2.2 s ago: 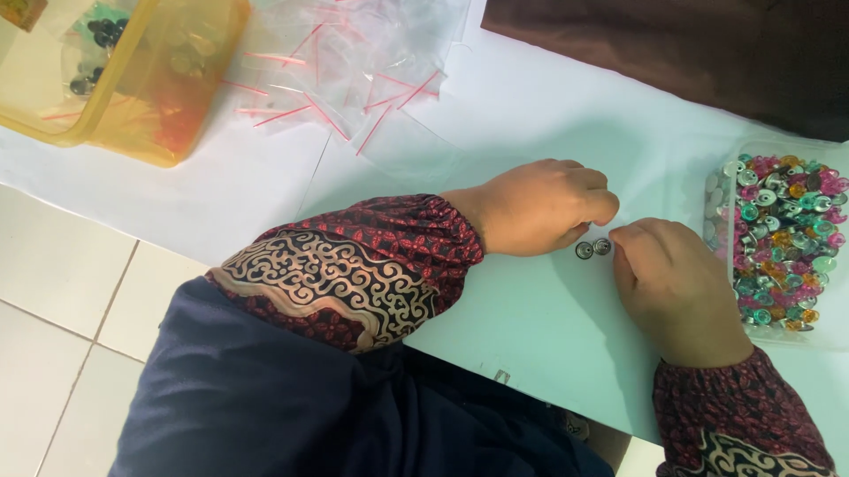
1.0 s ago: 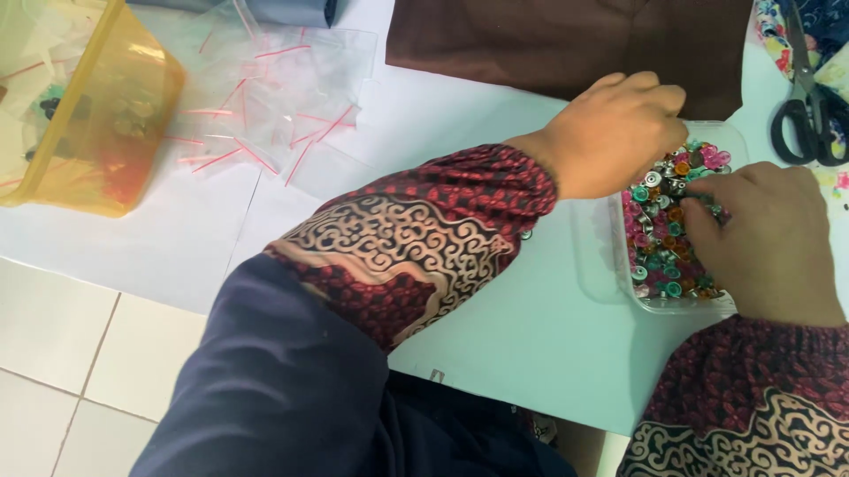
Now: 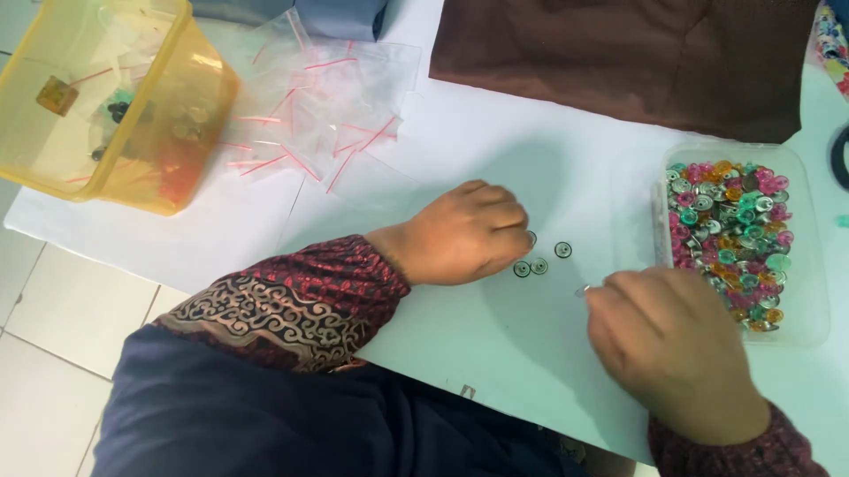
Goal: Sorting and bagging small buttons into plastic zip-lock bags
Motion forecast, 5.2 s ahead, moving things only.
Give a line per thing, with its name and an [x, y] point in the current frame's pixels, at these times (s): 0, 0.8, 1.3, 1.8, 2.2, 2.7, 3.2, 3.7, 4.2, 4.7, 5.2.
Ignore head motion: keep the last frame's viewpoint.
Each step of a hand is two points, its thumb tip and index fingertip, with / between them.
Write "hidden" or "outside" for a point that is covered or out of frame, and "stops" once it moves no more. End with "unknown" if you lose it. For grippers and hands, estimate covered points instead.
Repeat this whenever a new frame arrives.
dark-rimmed silver button: [586, 289] [542, 275] [536, 263] stops
left hand: [529, 242]/[518, 245] [491, 242]/[491, 259] [521, 240]/[513, 239] [690, 235]/[678, 231] [681, 208]/[683, 222] [571, 203]/[568, 214] [486, 250]/[472, 271] [486, 248]/[472, 271] [484, 238]/[476, 238] [486, 244]/[479, 239] [644, 244]/[640, 261]
right hand: [596, 297]/[595, 296] [549, 291]/[529, 279] [739, 232]/[730, 210] [710, 234]/[709, 220] [709, 232]/[714, 238] [673, 239]/[686, 224] [501, 291]/[507, 278] [544, 286]/[547, 274] [683, 252]/[679, 230] [684, 250]/[686, 238] [754, 216]/[753, 206]

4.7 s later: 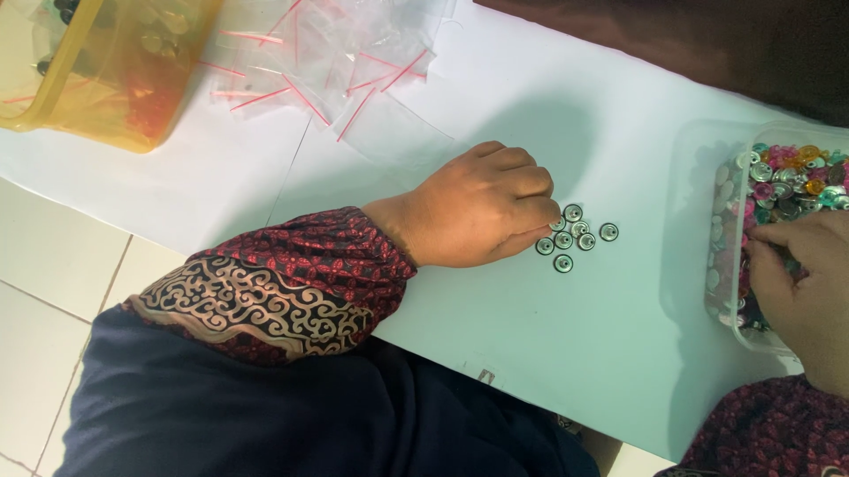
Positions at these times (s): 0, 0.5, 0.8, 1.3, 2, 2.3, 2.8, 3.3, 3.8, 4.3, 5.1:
dark-rimmed silver button: hidden hidden hidden hidden hidden hidden hidden [522, 221] [520, 226] [513, 244] [513, 244]
left hand: [551, 225]/[543, 218] [748, 243]/[746, 266] [768, 232]/[767, 253] [764, 223]/[765, 248] [618, 221]/[610, 225] [534, 231]/[529, 231] [520, 218]/[504, 222] [522, 206]/[517, 210] [501, 197]/[514, 215] [504, 204]/[512, 219] [507, 203]/[529, 236]
right hand: [756, 243]/[758, 229] outside outside outside [726, 263]/[713, 258] [586, 282]/[580, 276] [599, 258]/[587, 242] [566, 274]/[581, 246] [565, 264]/[575, 249] [562, 263]/[570, 247] [617, 237]/[595, 212]

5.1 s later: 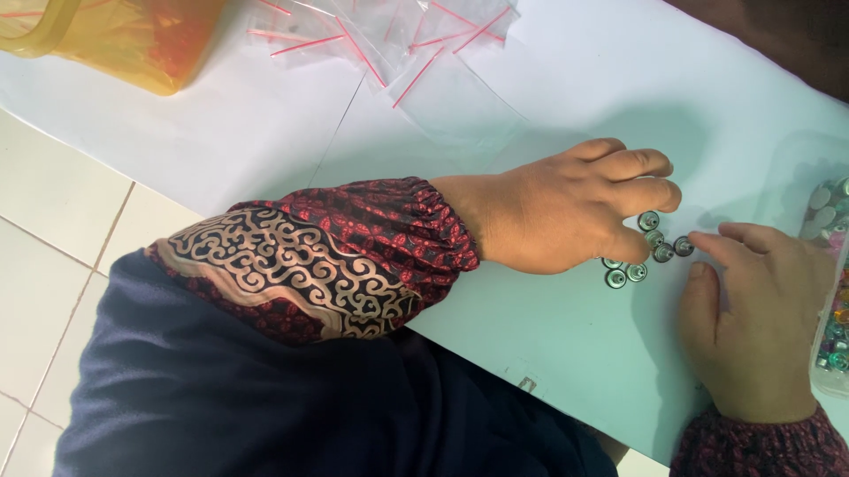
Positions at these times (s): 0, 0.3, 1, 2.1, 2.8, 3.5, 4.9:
small clear zip-lock bag with red seal: [450, 99] [450, 99] hidden [652, 193] [701, 202] [693, 216] [664, 201]
left hand: [601, 217]/[623, 259] [612, 230]/[637, 249] [506, 194]/[511, 191] [709, 151]/[745, 134] [701, 247]/[829, 202] [726, 266]/[822, 191] [706, 222]/[717, 231]
right hand: [712, 268]/[692, 238] [693, 266]/[683, 232] [672, 295]/[678, 274] [676, 243]/[699, 187] [715, 220]/[711, 227] [766, 236]/[724, 227] [688, 239]/[689, 227]

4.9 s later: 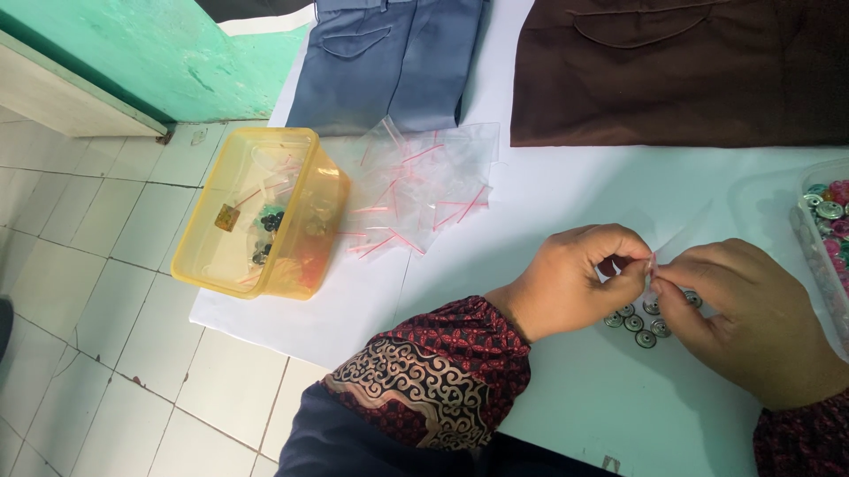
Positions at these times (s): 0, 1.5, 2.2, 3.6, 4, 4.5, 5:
small clear zip-lock bag with red seal: [657, 262] [679, 300] [608, 228] [640, 279] [629, 288] [638, 298] [632, 305]
left hand: [644, 265]/[648, 268] [679, 291]/[704, 259] [630, 255]/[612, 200] [647, 317]/[661, 246] [639, 324]/[658, 264] [643, 341]/[673, 275] [630, 327]/[656, 293]
right hand: [665, 283]/[658, 274] [691, 286]/[684, 291] [665, 302]/[648, 286] [679, 290]/[653, 287] [674, 292]/[643, 293] [654, 318]/[646, 297] [669, 321]/[656, 330]

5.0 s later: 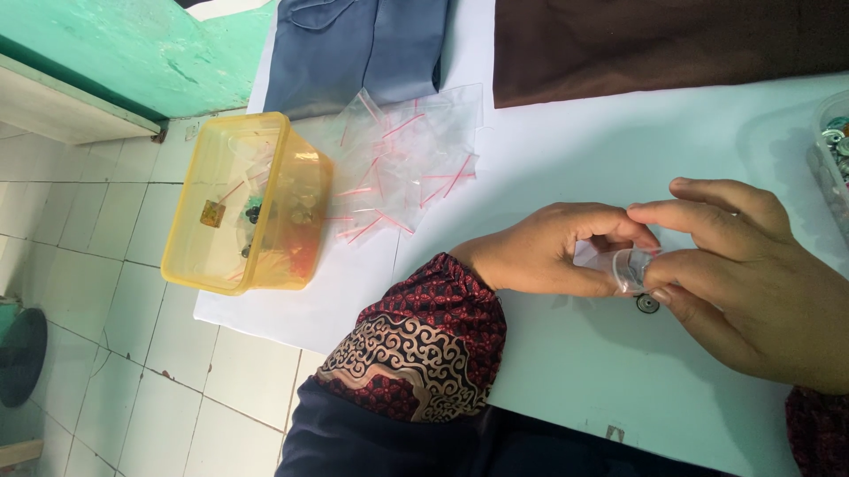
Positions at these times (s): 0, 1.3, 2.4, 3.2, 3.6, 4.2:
dark-rimmed silver button: [652, 269] [652, 269] [652, 269] [689, 254] [714, 244] hidden
small clear zip-lock bag with red seal: [627, 269] [620, 231] [605, 205] [613, 217] [625, 234] [618, 213]
left hand: [627, 292]/[653, 254] [626, 258]/[634, 202] [621, 237]/[618, 184] [625, 249]/[627, 196] [633, 264]/[645, 206] [629, 246]/[631, 187]
right hand: [667, 284]/[655, 294] [710, 225]/[692, 225] [670, 257]/[639, 245] [674, 271]/[653, 277] [706, 247]/[697, 259] [691, 232]/[675, 221]

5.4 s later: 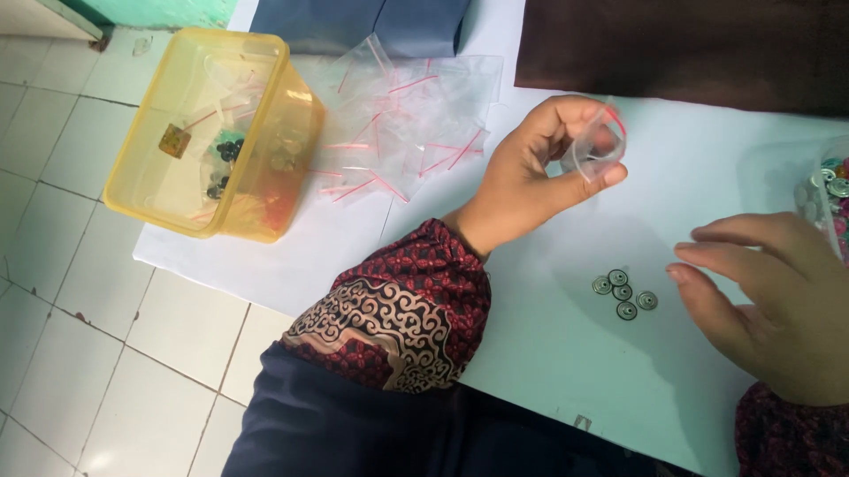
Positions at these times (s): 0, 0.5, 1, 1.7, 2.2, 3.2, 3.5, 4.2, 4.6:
dark-rimmed silver button: [617, 277] [617, 277] [617, 277] hidden hidden hidden [688, 241] hidden hidden
small clear zip-lock bag with red seal: [596, 143] [588, 164] [597, 174] [638, 234] [645, 255] [607, 191] [623, 235] [589, 158] [594, 184]
left hand: [617, 174]/[604, 123] [620, 191]/[613, 147] [634, 210]/[635, 166] [651, 262]/[651, 220] [650, 294]/[665, 247] [628, 225]/[620, 187] [633, 265]/[633, 224] [621, 188]/[598, 154] [621, 215]/[607, 183]
right hand: [678, 263]/[684, 248] [636, 323]/[631, 302] [651, 322]/[631, 316] [736, 257]/[727, 279] [682, 267]/[688, 273] [642, 280]/[619, 273] [687, 246]/[695, 263] [598, 321]/[580, 290] [608, 326]/[579, 307]

